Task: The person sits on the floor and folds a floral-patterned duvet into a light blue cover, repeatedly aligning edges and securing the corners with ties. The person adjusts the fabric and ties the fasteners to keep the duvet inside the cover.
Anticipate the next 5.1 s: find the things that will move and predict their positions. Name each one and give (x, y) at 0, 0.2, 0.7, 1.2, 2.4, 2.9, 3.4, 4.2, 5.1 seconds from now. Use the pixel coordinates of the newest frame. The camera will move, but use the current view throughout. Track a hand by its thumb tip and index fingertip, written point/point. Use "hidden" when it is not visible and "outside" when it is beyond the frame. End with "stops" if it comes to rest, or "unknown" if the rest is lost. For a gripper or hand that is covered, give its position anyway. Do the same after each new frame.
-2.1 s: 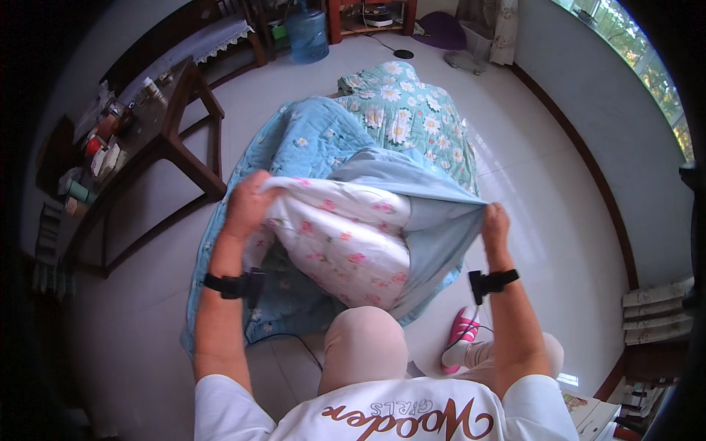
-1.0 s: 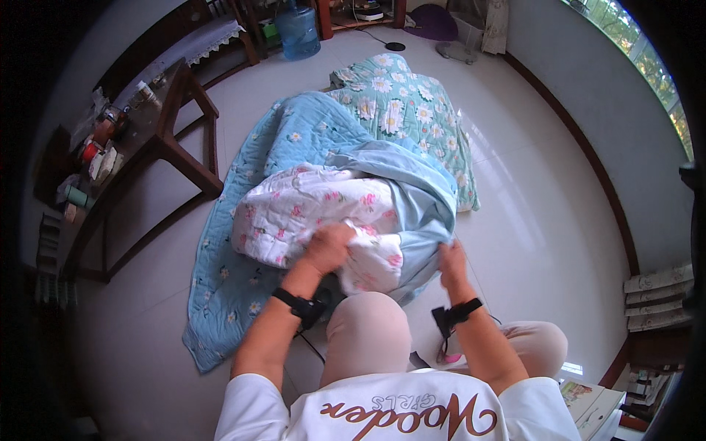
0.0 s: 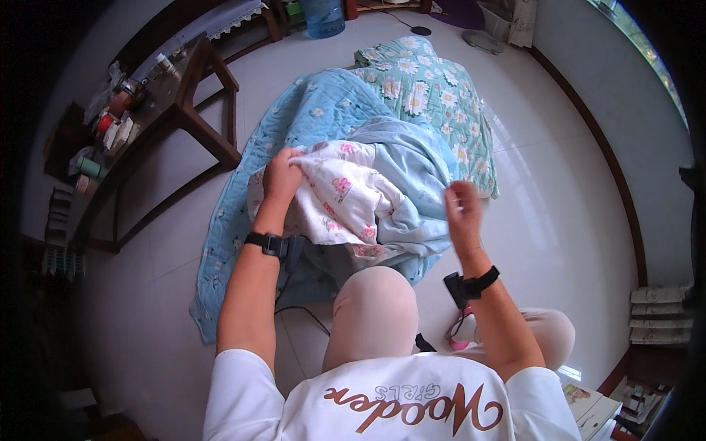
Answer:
white duvet with pink flowers: (329, 196) (351, 185) (333, 160) (351, 167) (354, 181) (356, 180) (353, 180) (346, 183) (345, 183)
light blue duvet cover: (386, 160) (403, 160) (431, 216) (451, 211) (454, 227) stops
left hand: (294, 165)/(297, 158) (319, 132)/(327, 125) (446, 138)/(450, 136) (494, 163)/(487, 164) (492, 164)/(488, 170) (492, 175)/(487, 179) (493, 176)/(489, 182) (481, 172)/(476, 177) (486, 176)/(480, 179)
right hand: (445, 195)/(450, 188) (380, 256)/(380, 244) (481, 181)/(475, 174) (510, 180)/(505, 167) (493, 183)/(497, 177) (514, 182)/(514, 179) (510, 174)/(499, 174) (525, 180)/(523, 176) (475, 182)/(474, 183)

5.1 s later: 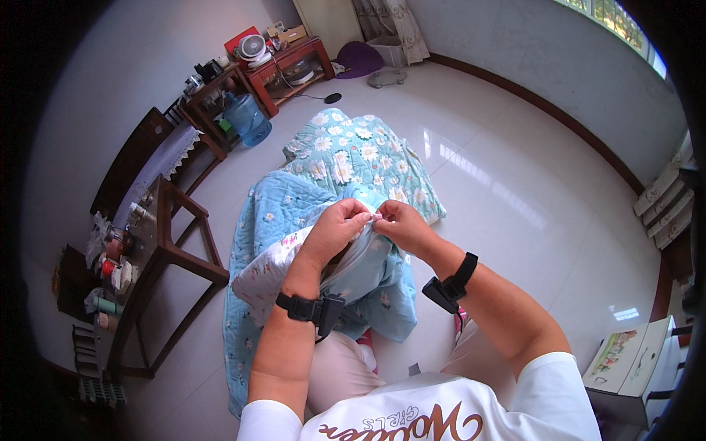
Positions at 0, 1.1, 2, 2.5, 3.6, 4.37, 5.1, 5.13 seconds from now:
white duvet with pink flowers: (267, 273) (303, 246) (267, 268) (260, 293) (260, 333) (266, 328) (254, 320) (251, 319)
light blue duvet cover: (370, 270) (360, 247) (325, 234) (322, 234) (300, 266) (315, 259) (290, 236) (289, 237)
left hand: (370, 216)/(370, 220) (243, 190)/(246, 190) (311, 287)/(316, 258) (258, 256)/(247, 251) (323, 348)/(306, 323) (310, 362)/(309, 355) (293, 307)/(288, 301) (290, 308)/(285, 302)
right hand: (372, 222)/(376, 222) (441, 314)/(438, 307) (321, 282)/(322, 276) (334, 290)/(339, 270) (384, 285)/(373, 279) (411, 298)/(402, 287) (307, 279)/(288, 266) (306, 272)/(289, 262)

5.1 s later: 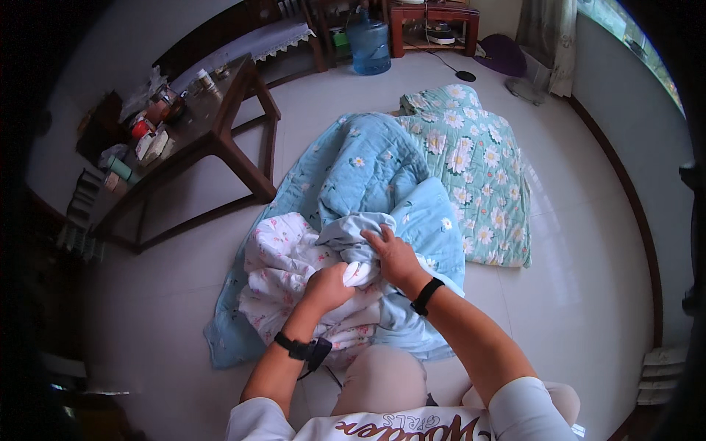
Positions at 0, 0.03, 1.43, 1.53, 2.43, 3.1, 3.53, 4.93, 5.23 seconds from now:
white duvet with pink flowers: (292, 276) (292, 277) (328, 284) (320, 272) (321, 341) (307, 328) (321, 316) (305, 290) (301, 324)
light blue duvet cover: (386, 204) (386, 205) (386, 251) (383, 243) (355, 283) (373, 263) (387, 268) (479, 244) (377, 278)
left hand: (348, 284)/(344, 274) (346, 287)/(342, 276) (359, 281)/(346, 254) (362, 286)/(348, 263) (266, 357)/(247, 320) (207, 328)/(183, 329) (258, 353)/(245, 341) (177, 320)/(187, 299) (276, 382)/(276, 370)
right hand: (379, 261)/(365, 236) (382, 254)/(369, 233) (413, 277)/(413, 240) (402, 273)/(399, 237) (429, 300)/(403, 285) (457, 233)/(449, 213) (447, 255)/(444, 241) (566, 200)/(559, 190) (479, 280)/(478, 278)

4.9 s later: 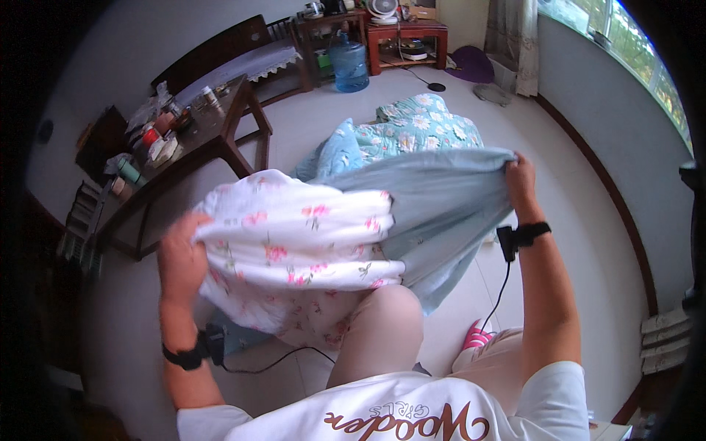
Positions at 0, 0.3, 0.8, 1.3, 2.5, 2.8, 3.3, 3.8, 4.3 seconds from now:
white duvet with pink flowers: (298, 243) (294, 307) (299, 307) (287, 297) (446, 191) (435, 197) (432, 200) (356, 231) (336, 303)
light blue duvet cover: (436, 204) (359, 252) (348, 249) (346, 241) (508, 226) (511, 232) (509, 239) (483, 230) (460, 236)
left hand: (198, 246)/(211, 226) (271, 356)/(271, 345) (290, 291)/(287, 280) (330, 226)/(315, 214) (451, 236)/(455, 212) (421, 246)/(440, 220) (451, 224)/(457, 219) (349, 284)/(339, 272) (335, 308)/(326, 312)
right hand: (508, 164)/(502, 158) (449, 249)/(449, 248) (391, 232)/(400, 216) (359, 222)/(376, 217) (541, 265)/(546, 258) (530, 268)/(536, 260) (474, 291)/(472, 274) (472, 280)/(466, 272) (477, 289)/(473, 284)

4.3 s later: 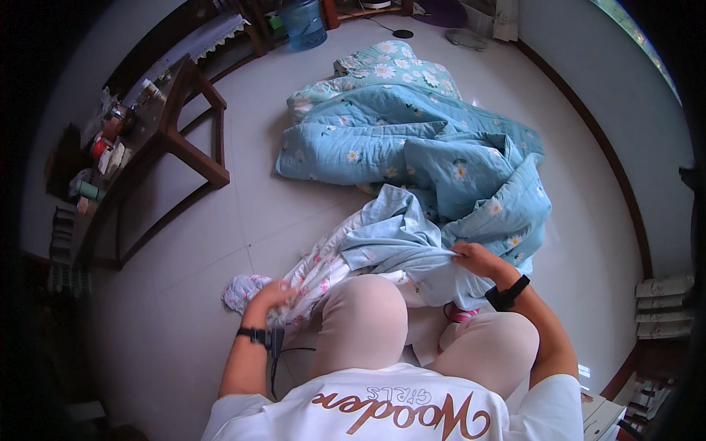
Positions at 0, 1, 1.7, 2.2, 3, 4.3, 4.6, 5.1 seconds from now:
white duvet with pink flowers: (303, 281) (315, 237) (317, 268) (295, 237) (301, 164) (252, 257) (241, 262) (217, 296)
light blue duvet cover: (430, 198) (417, 185) (445, 197) (431, 178) (454, 177) (406, 194) (393, 193) (371, 154)
left hand: (300, 290)/(293, 294) (309, 181)/(300, 179) (268, 287)/(263, 279) (371, 210)/(366, 189) (235, 119)/(225, 110) (324, 214)/(323, 204) (330, 196)/(327, 197) (452, 149)/(443, 147)
right hand: (453, 260)/(449, 254) (465, 155)/(461, 163) (534, 225)/(537, 226) (411, 215)/(425, 190) (535, 152)/(531, 147) (474, 194)/(472, 184) (438, 193)/(431, 182) (459, 147)/(450, 144)

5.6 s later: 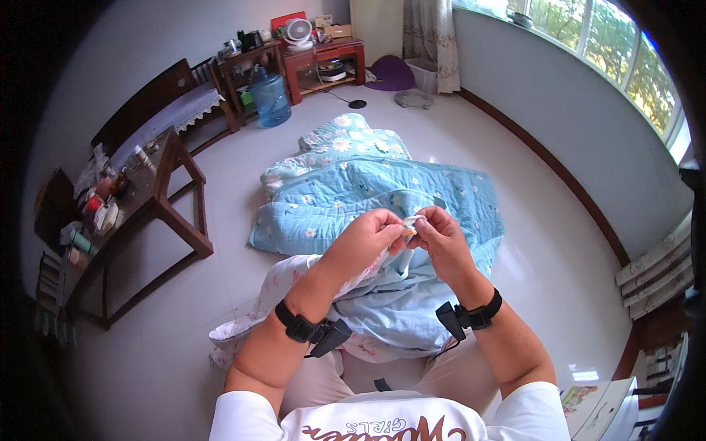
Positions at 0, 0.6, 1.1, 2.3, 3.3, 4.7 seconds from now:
white duvet with pink flowers: (281, 292) (298, 285) (304, 283) (294, 286) (300, 284) (241, 282)
light blue duvet cover: (392, 232) (411, 246) (415, 253) (404, 249) (408, 249) (388, 260)
left hand: (403, 228)/(404, 236) (413, 246)/(413, 244) (414, 239)/(415, 243) (394, 220)/(395, 226) (411, 253)/(406, 243) (160, 222)/(156, 219)
right hand: (418, 218)/(413, 219) (444, 217)/(436, 208) (418, 239)/(417, 242) (419, 234)/(418, 246) (413, 243)/(409, 235) (474, 223)/(473, 227)

